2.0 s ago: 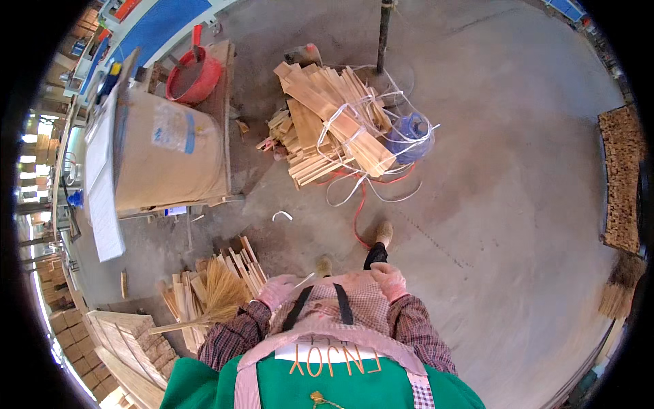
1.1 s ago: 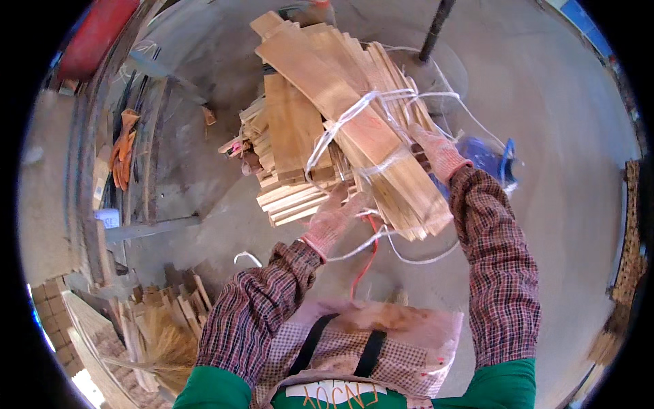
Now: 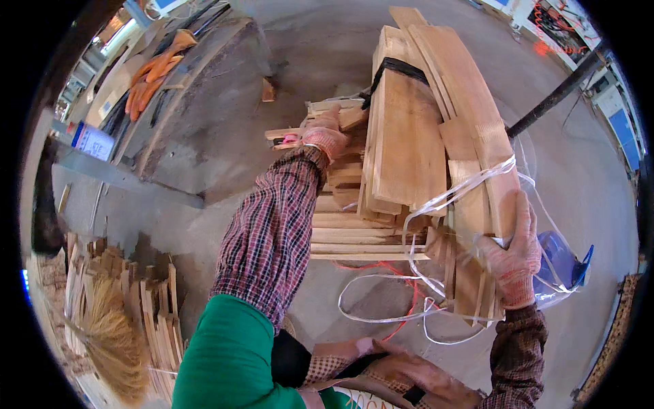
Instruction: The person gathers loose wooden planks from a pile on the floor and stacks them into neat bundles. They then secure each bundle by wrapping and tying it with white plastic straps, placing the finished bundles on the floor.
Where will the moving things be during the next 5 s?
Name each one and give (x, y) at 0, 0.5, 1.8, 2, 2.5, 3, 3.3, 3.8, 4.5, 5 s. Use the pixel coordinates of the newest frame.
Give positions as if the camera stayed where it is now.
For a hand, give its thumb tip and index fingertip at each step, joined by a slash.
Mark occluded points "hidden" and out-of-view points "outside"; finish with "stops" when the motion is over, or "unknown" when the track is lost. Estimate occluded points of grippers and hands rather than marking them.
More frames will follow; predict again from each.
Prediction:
plank bundle with black strap: (406, 128) (406, 128) (406, 128) (406, 128) (406, 128) (406, 128) (386, 159) (393, 127) (379, 165) (320, 176)
long uneven plank bundle with white straps: (475, 164) (484, 153) (475, 164) (473, 163) (469, 163) (470, 177) (465, 164) (503, 184) (505, 190) (494, 189)
short wooden block: (350, 118) (363, 132) (350, 175) (350, 175) (350, 175) hidden hidden hidden hidden hidden
left hand: (344, 131)/(335, 111) (353, 150)/(348, 144) (303, 205)/(296, 198) (317, 188)/(308, 176) (341, 189)/(329, 174) (373, 153)/(348, 129) (398, 122)/(378, 101) (397, 80)/(403, 67) (368, 98)/(364, 90) (300, 158)/(300, 152)
right hand: (483, 239)/(522, 190) (505, 239)/(531, 196) (499, 234)/(528, 193) (501, 235)/(527, 193) (499, 232)/(525, 191) (505, 256)/(523, 215) (459, 253)/(490, 196) (501, 230)/(530, 203) (497, 226)/(528, 200) (497, 224)/(527, 197)

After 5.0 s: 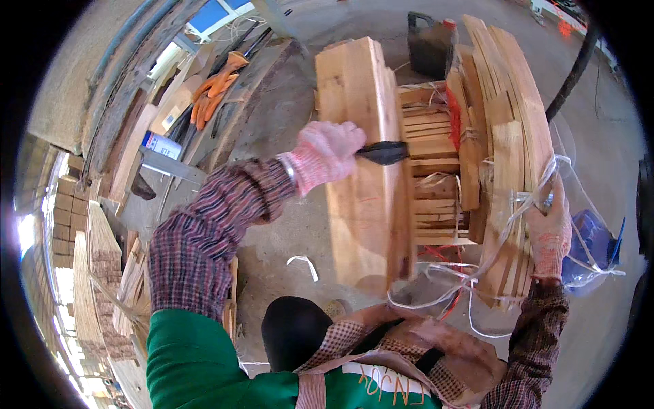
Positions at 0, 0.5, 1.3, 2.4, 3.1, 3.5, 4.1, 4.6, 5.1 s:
plank bundle with black strap: (365, 164) (278, 173) (286, 189) stops
long uneven plank bundle with white straps: (516, 164) (520, 166) (514, 163) (401, 169) (265, 169) (268, 162) (280, 164) stops
narrow plank bundle with white straps: (509, 168) (509, 168) (509, 168) (509, 168) (509, 168) (509, 168) (505, 173) (453, 183) (409, 185)
left hand: (349, 151)/(349, 146) (252, 161)/(251, 158) (514, 183)/(490, 169) (382, 179)/(392, 164) (252, 202)/(245, 179) (269, 201)/(253, 174) (491, 250)/(484, 234) (431, 245)/(433, 240) (383, 247)/(387, 230)
right hand: (529, 201)/(555, 174) (528, 202)/(558, 176) (559, 195)/(531, 192) (422, 201)/(419, 182) (240, 212)/(244, 201) (345, 205)/(341, 188) (507, 192)/(520, 175) (480, 188)/(478, 170) (406, 208)/(410, 203)

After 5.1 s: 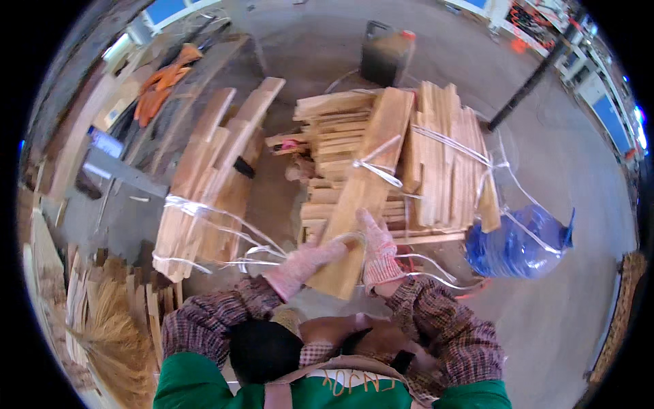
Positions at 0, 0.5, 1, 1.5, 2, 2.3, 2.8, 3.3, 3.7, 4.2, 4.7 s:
narrow plank bundle with white straps: (363, 189) (229, 174) (187, 163) stops
wide bundle of wood strips with white strap: (448, 153) (448, 153) (448, 153) (448, 153) (440, 156) (454, 154) (447, 160) (442, 160) (433, 185) (438, 172) (434, 170)
crumpled pink rag: (299, 170) (299, 170) (299, 170) (299, 170) (299, 170) (299, 170) (299, 170) (299, 170) (299, 170) (307, 171) (286, 194)
left hand: (341, 251)/(339, 235) (190, 247)/(189, 215) (167, 245)/(144, 215) (292, 239)/(282, 196) (336, 291)/(335, 260) (339, 293)/(338, 271) (315, 289)/(312, 269) (326, 279)/(322, 264) (309, 236)/(306, 231) (302, 175)/(303, 160) (279, 194)/(277, 171)
right hand: (360, 211)/(362, 206) (205, 219)/(222, 198) (218, 216)/(226, 199) (451, 174)/(463, 164) (450, 152)/(456, 134) (456, 151)/(458, 141) (465, 162)/(462, 144) (463, 160)/(463, 153) (463, 186)/(469, 186) (468, 194)/(473, 191) (469, 195)/(471, 193)

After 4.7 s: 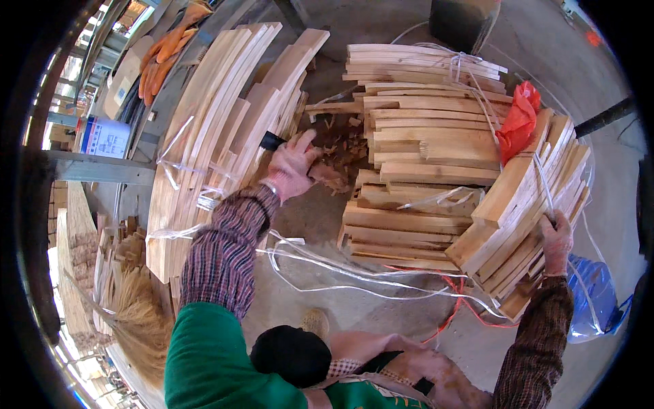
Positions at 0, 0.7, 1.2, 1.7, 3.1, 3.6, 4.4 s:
wide bundle of wood strips with white strap: (526, 204) (531, 207) (531, 205) (483, 202) (132, 251) (159, 268) (234, 228)
crumpled pink rag: (327, 174) outside outside stops
left hand: (317, 176)/(316, 147) (338, 51)/(345, 37) (431, 263)/(420, 231) (397, 306)/(394, 262) (120, 278)/(128, 253) (176, 320)/(143, 278) (227, 300)/(192, 277)
right hand: (543, 216)/(545, 213) (537, 211)/(535, 208) (548, 192)/(548, 192) (508, 216)/(506, 208) (104, 196)/(123, 190) (167, 229)/(176, 229) (213, 238)/(219, 234)

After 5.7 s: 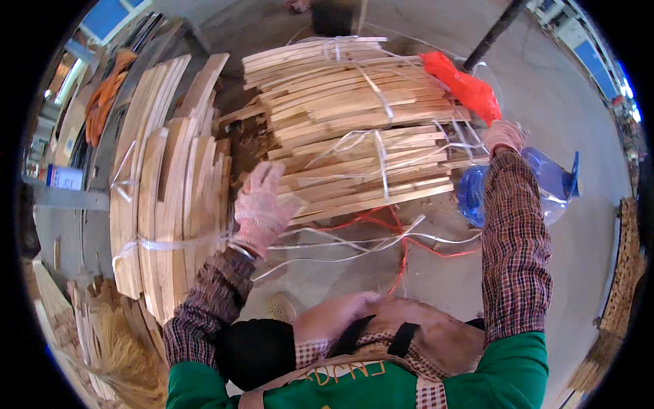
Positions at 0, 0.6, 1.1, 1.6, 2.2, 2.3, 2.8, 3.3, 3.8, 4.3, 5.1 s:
red-marked plank bundle with white strap: (363, 169) (353, 173) (356, 175) (378, 217) (373, 213) (373, 213) (371, 216) (373, 220) (366, 223) (363, 219) (364, 212)
red plastic bag: (462, 87) (467, 104) stops
left hand: (291, 202)/(275, 167) (285, 181)/(264, 150) (284, 184)/(267, 154) (300, 299)/(301, 277) (302, 300)/(306, 279) (302, 301)/(306, 279) (304, 296)/(307, 279) (303, 271)/(288, 226) (302, 267)/(293, 227) (303, 260)/(292, 226) (307, 258)/(292, 227)
right hand: (488, 127)/(493, 128) (407, 187)/(415, 163) (427, 198)/(435, 166) (438, 228)/(447, 196) (454, 189)/(456, 185) (457, 184)/(459, 181) (458, 159)/(461, 148) (412, 158)/(415, 148) (414, 159)/(417, 148) (417, 157)/(420, 145) (409, 161)/(415, 155)

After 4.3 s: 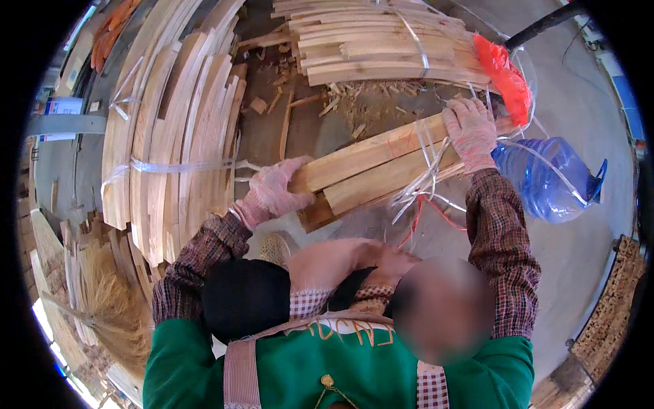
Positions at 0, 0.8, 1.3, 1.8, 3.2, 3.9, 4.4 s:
red-marked plank bundle with white strap: (380, 166) (385, 159) (425, 154) (400, 159) (388, 165) (388, 160) (391, 157)
large bundle of wood strips with white strap: (388, 49) (388, 49) (388, 49) (388, 49) (388, 49) (403, 48) (398, 42)
left hand: (309, 198)/(304, 160) (313, 197)/(302, 162) (315, 205)/(305, 166) (327, 198)/(320, 158) (317, 204)/(306, 162) (351, 96)/(352, 52) (374, 64)/(373, 28)
right hand: (448, 114)/(452, 103) (438, 117)/(445, 113) (431, 112)/(434, 110) (419, 117)/(422, 115) (421, 123)/(422, 115) (411, 122)/(418, 124) (406, 121)/(414, 126)

